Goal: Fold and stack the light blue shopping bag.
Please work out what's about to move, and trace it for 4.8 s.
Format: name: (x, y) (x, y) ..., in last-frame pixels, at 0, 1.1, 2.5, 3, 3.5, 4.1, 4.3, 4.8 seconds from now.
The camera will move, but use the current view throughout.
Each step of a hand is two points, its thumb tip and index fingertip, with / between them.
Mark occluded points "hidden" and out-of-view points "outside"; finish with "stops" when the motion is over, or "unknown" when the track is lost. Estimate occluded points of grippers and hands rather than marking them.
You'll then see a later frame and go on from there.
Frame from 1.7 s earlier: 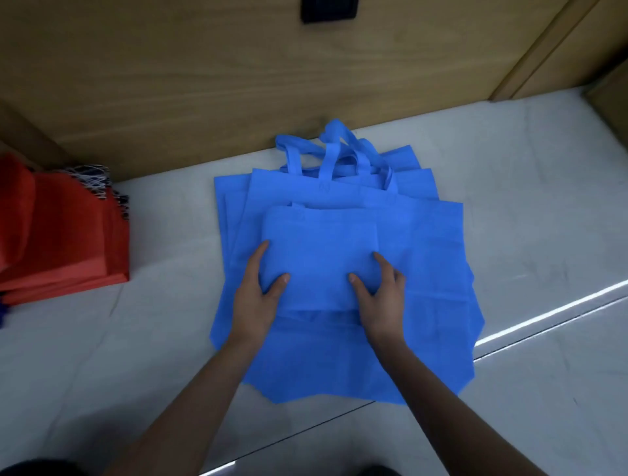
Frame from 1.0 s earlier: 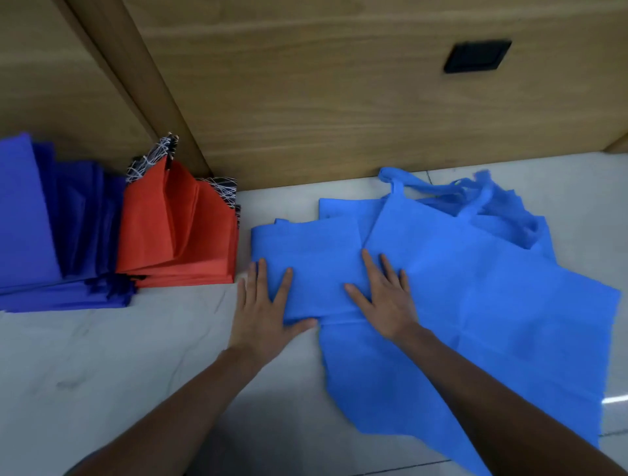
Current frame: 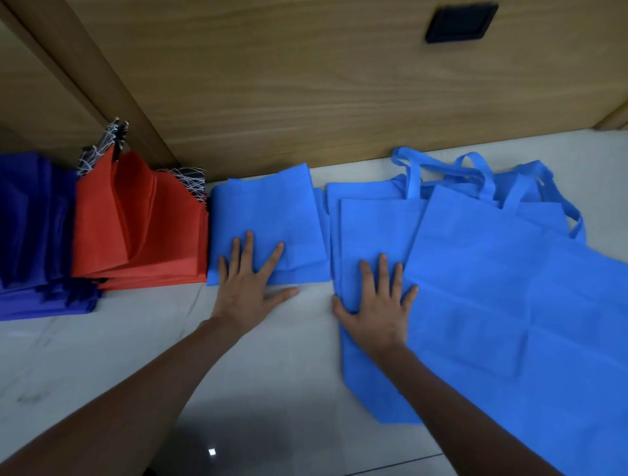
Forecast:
light blue shopping bag: (270, 226) (254, 208) stops
light blue shopping bag: (525, 319) (551, 316) (525, 319) (490, 324) (486, 320) (490, 328) (489, 329) (524, 339)
left hand: (295, 279)/(278, 243) (416, 329)/(403, 302) (398, 252)/(374, 258) (413, 267)/(360, 270) (406, 268)/(376, 239) (459, 304)/(445, 272) (459, 304)/(444, 273) (451, 301)/(452, 274)
right hand: (335, 300)/(361, 273) (515, 355)/(522, 336) outside (624, 416)/(621, 432) (480, 325)/(495, 298) (552, 298)/(598, 301) (586, 284)/(607, 280) (584, 355)/(588, 314)

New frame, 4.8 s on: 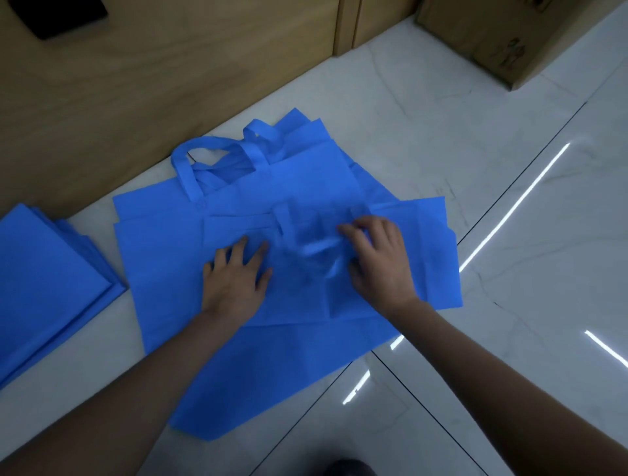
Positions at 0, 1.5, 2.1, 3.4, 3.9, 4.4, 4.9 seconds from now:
light blue shopping bag: (324, 267) (289, 304) (316, 228) (278, 282) (280, 296) (284, 301) (139, 340)
left hand: (269, 267)/(262, 241) (245, 286)/(246, 280) (259, 249)/(264, 259) (264, 274)/(253, 251) (271, 322)/(259, 291) (264, 307)/(256, 288) (107, 344)/(81, 297)
right hand: (363, 254)/(348, 221) (331, 313)/(320, 286) (348, 264)/(356, 289) (299, 270)/(297, 247) (293, 308)/(292, 277) (314, 305)/(315, 284) (220, 288)/(240, 286)

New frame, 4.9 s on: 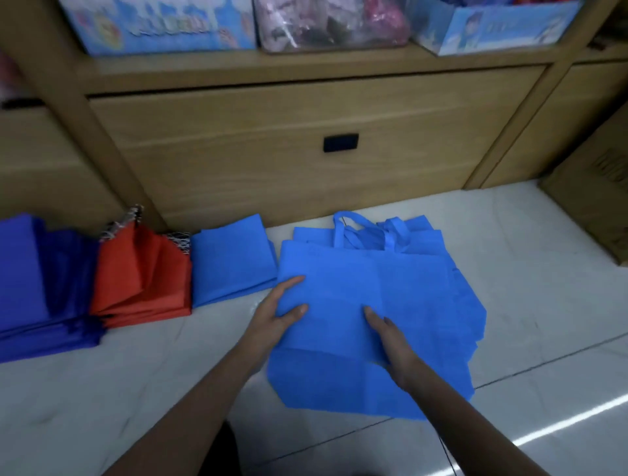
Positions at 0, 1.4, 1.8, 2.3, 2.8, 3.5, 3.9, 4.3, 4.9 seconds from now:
light blue shopping bag: (329, 309) (241, 257) stops
light blue shopping bag: (397, 309) (397, 309) (370, 329) (395, 344) (396, 335) (381, 321) (373, 343) (372, 345) (368, 347)
left hand: (309, 304)/(307, 277) (260, 281)/(239, 269) (324, 385)/(321, 347) (336, 384)/(333, 374) (316, 403)/(327, 368) (303, 289)/(303, 283) (308, 324)/(288, 308) (359, 340)/(350, 322) (354, 330)/(349, 309)
right hand: (361, 306)/(360, 313) (273, 260)/(282, 247) (357, 370)/(356, 353) (389, 426)/(401, 375) (425, 422)/(420, 408) (476, 373)/(478, 388) (470, 395)/(478, 400) (367, 355)/(370, 337) (398, 287)/(414, 274)

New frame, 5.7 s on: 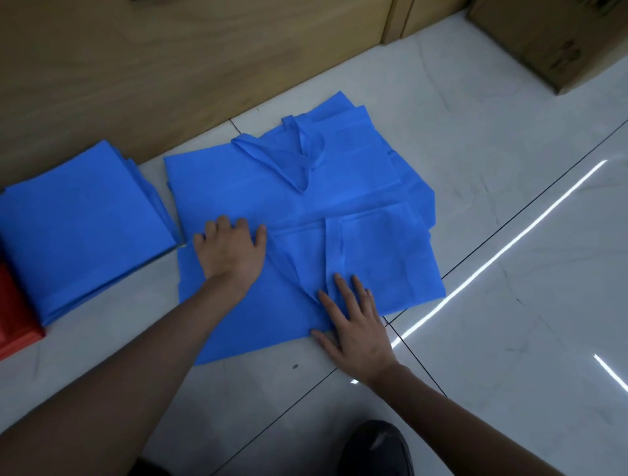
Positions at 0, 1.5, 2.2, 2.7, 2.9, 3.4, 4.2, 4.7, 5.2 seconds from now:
light blue shopping bag: (309, 280) (321, 215) (297, 266) (292, 268) (293, 269) (280, 261) (61, 222) (77, 223) (75, 221)
light blue shopping bag: (294, 204) (294, 204) (294, 204) (294, 204) (294, 204) (294, 204) (294, 204) (294, 204) (272, 223)
left hand: (259, 224)/(239, 228) (273, 225)/(257, 229) (283, 263)/(274, 243) (285, 286)/(273, 259) (282, 285)/(271, 259) (249, 293)/(251, 271) (116, 276)/(73, 239) (113, 262)/(99, 246) (168, 280)/(156, 253)
right hand: (312, 327)/(320, 293) (358, 239)/(359, 255) (307, 265)/(310, 241) (302, 294)/(303, 265) (308, 303)/(308, 271) (329, 256)/(349, 229) (127, 211)/(152, 193) (117, 260)/(114, 224) (264, 295)/(255, 259)

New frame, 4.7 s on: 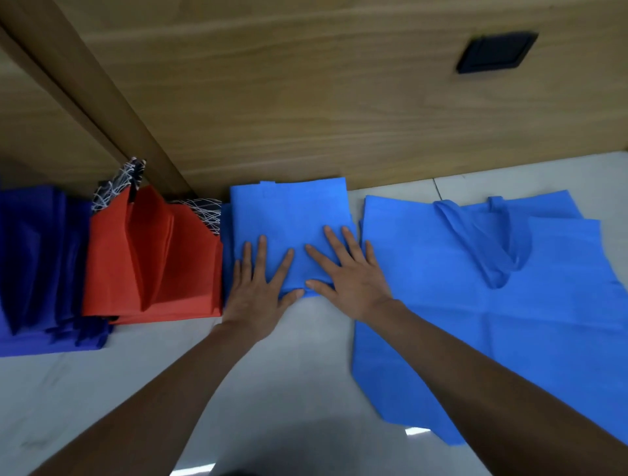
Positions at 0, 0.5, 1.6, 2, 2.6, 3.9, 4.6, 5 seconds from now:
light blue shopping bag: (496, 314) (503, 329) (523, 358) (538, 406) (515, 393) (493, 368) (483, 405) (478, 400)
left hand: (299, 278)/(285, 253) (357, 331)/(345, 293) (383, 329)/(385, 323) (394, 330)/(388, 309) (394, 340)/(370, 304) (454, 380)/(430, 336) (509, 450)/(447, 340) (490, 436)/(452, 336)
right hand: (307, 281)/(308, 241) (428, 386)/(426, 338) outside outside outside (573, 306)/(569, 304) (602, 396)/(618, 397) (566, 407)/(540, 369)

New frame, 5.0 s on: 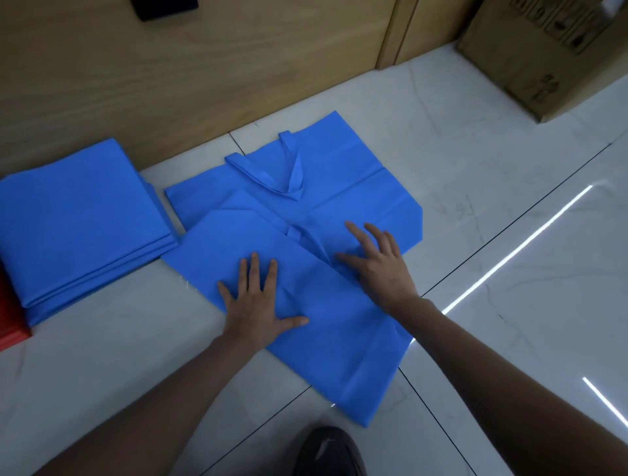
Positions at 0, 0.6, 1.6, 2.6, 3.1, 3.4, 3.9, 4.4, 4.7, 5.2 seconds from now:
light blue shopping bag: (299, 294) (299, 290) (308, 269) (309, 264) (322, 226) (309, 249) (301, 264) (305, 261) (297, 275) (163, 235)
left hand: (312, 316)/(272, 256) (311, 304)/(274, 253) (279, 255)/(262, 221) (228, 288)/(256, 267) (277, 227)/(270, 229) (268, 239)/(261, 228) (284, 260)/(269, 244) (312, 288)/(282, 261) (267, 293)/(261, 282) (110, 266)/(93, 247)
right hand: (364, 270)/(338, 251) (365, 268)/(341, 248) (368, 307)/(339, 269) (330, 310)/(326, 297) (358, 233)/(369, 254) (359, 240)/(380, 227) (309, 257)/(312, 235) (335, 253)/(351, 231) (329, 265)/(361, 248) (236, 229)/(230, 222)

